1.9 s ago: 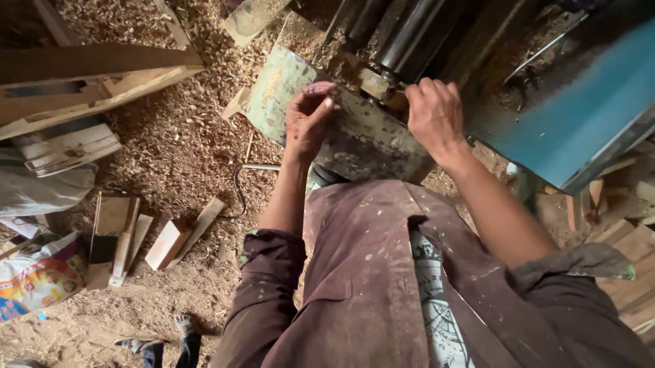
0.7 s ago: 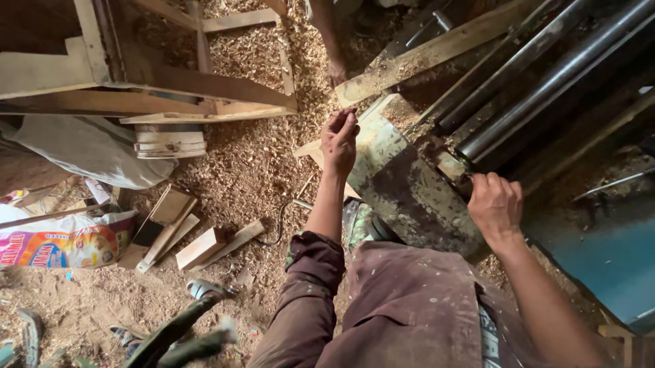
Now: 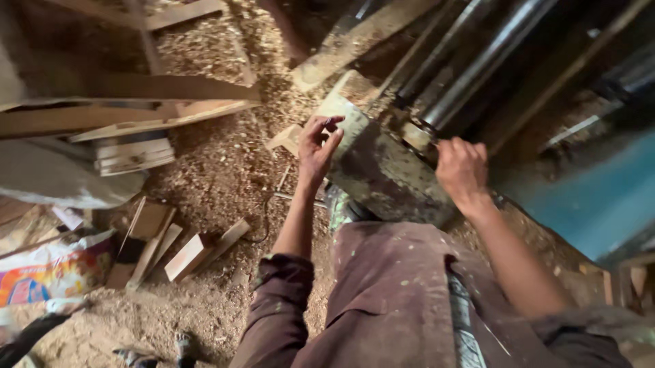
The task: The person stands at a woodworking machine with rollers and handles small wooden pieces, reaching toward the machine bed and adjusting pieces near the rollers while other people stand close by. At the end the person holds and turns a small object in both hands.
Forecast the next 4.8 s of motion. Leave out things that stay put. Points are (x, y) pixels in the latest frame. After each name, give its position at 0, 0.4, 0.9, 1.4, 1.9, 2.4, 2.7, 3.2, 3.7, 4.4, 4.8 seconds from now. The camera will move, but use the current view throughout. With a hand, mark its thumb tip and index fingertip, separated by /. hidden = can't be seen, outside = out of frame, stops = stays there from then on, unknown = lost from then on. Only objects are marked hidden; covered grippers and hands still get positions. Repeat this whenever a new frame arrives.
small thin metal pin: (434, 144) hidden hidden hidden hidden hidden hidden (425, 160) (432, 155) (441, 148) hidden
left hand: (341, 132)/(342, 121) (377, 159)/(375, 158) (377, 153)/(375, 153) (373, 152)/(374, 151) (371, 150)/(374, 150) (372, 150)/(373, 149) (373, 152)/(376, 150) (427, 168)/(418, 145) (397, 149)/(388, 127) (377, 155)/(367, 135) (374, 152)/(364, 136)
right hand: (440, 148)/(441, 148) (445, 150)/(438, 143) (447, 159)/(441, 147) (441, 147)/(443, 144) (443, 144)/(439, 144) (442, 140)/(446, 146) (448, 135)/(446, 132) (434, 163)/(432, 168) (454, 165)/(453, 167) (446, 151)/(449, 154) (438, 152)/(433, 147)

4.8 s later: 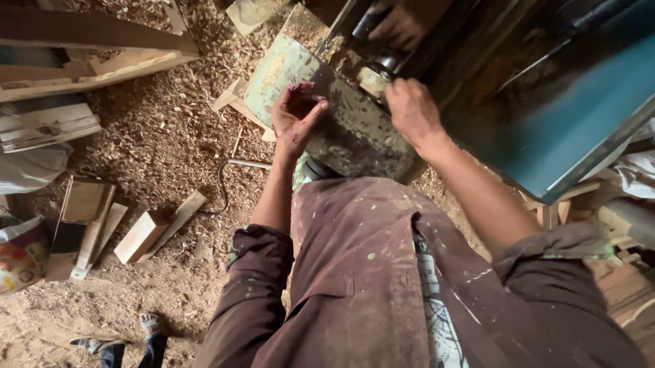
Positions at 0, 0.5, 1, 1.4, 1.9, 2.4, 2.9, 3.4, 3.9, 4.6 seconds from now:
left hand: (327, 102)/(313, 83) (325, 99)/(314, 82) (324, 96)/(315, 81) (326, 97)/(316, 82) (324, 99)/(315, 84) (322, 98)/(315, 83) (319, 97)/(315, 83) (342, 110)/(333, 90) (337, 94)/(319, 73) (313, 89)/(314, 80)
right hand: (395, 99)/(389, 93) (401, 92)/(403, 90) (401, 89)/(393, 86) (403, 91)/(399, 90) (399, 97)/(397, 95) (396, 89)/(399, 91) (394, 87)/(388, 84) (408, 105)/(399, 111) (388, 124)/(385, 121) (415, 90)/(415, 89)

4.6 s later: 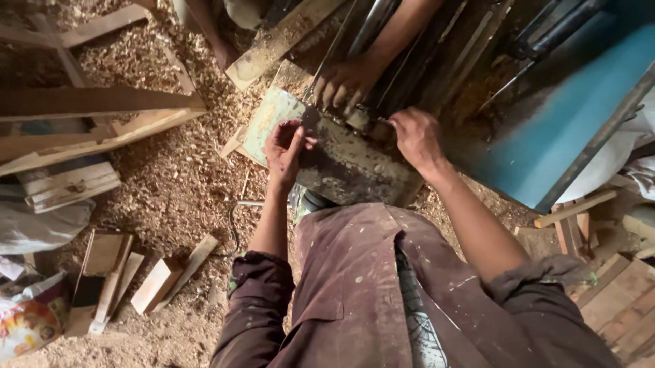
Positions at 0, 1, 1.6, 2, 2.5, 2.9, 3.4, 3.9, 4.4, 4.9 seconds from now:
right hand: (394, 120)/(394, 119) (373, 130)/(368, 120) (366, 122)/(366, 126) (370, 134)/(367, 125) (368, 123)/(367, 121) (378, 127)/(379, 126) (384, 121)/(374, 121) (380, 136)/(375, 128) (378, 138)/(376, 135) (378, 136)/(371, 129)

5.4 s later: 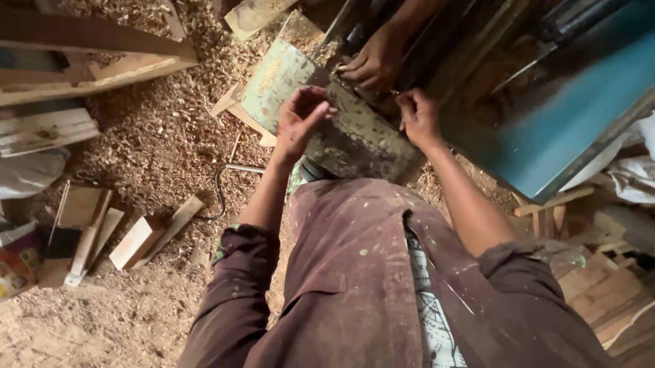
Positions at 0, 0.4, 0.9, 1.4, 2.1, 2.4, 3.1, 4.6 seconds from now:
small thin metal pin: (396, 93) (371, 121) (395, 92) hidden hidden hidden hidden hidden
left hand: (325, 105)/(323, 93) (319, 85)/(347, 86) (294, 97)/(308, 94) (289, 101)/(305, 93) (284, 103)/(303, 95) (261, 102)/(301, 88) (259, 103)/(302, 85) (257, 102)/(298, 83)
right hand: (396, 93)/(395, 98) (376, 125)/(377, 124) (395, 104)/(397, 102) (392, 102)/(390, 102) (392, 102)/(398, 104) (390, 104)/(390, 103) (395, 101)/(398, 101) (396, 90)/(397, 91)

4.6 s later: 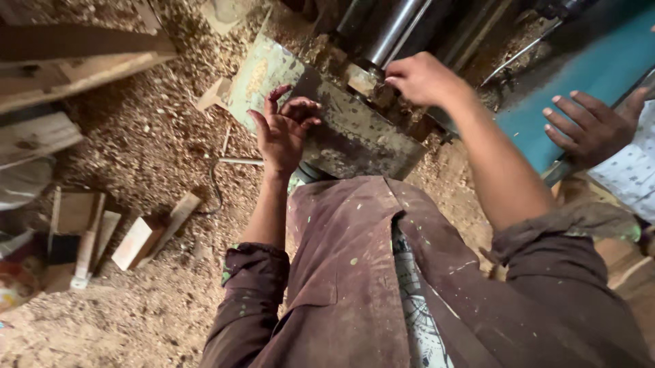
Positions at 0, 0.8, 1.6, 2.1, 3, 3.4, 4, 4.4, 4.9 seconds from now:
left hand: (246, 110)/(287, 85) (245, 110)/(286, 86) (306, 113)/(344, 103) (272, 108)/(298, 105) (264, 111)/(286, 107) (283, 111)/(292, 111) (286, 114)/(297, 112) (279, 114)/(295, 111) (243, 121)/(298, 80)
right hand: (391, 82)/(392, 83) (397, 66)/(394, 81) (361, 150)/(358, 152) (393, 107)/(392, 110) (508, 5)/(505, 8) (392, 94)/(393, 95) (387, 95)/(389, 95) (379, 84)/(380, 93) (362, 128)/(360, 131)

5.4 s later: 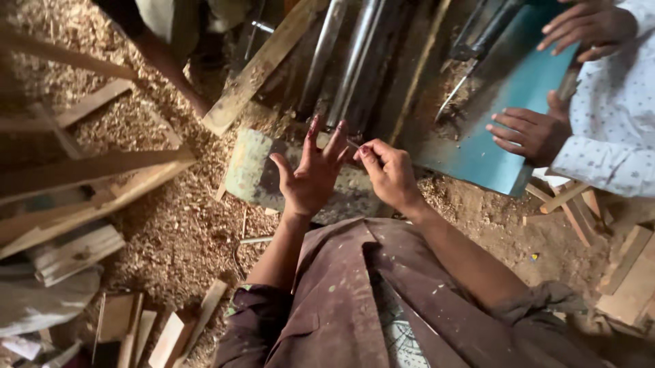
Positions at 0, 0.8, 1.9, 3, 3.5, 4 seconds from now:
small thin metal pin: (354, 145) (381, 129) hidden hidden hidden hidden
left hand: (269, 152)/(316, 114) (326, 144)/(308, 119) (248, 175)/(282, 157) (316, 145)/(348, 138) (246, 189)/(278, 176) (243, 211)/(270, 193)
right hand: (362, 149)/(360, 155) (388, 134)/(383, 136) (346, 134)/(356, 137) (384, 183)/(384, 183) (390, 161)/(389, 162) (379, 159)/(377, 158)

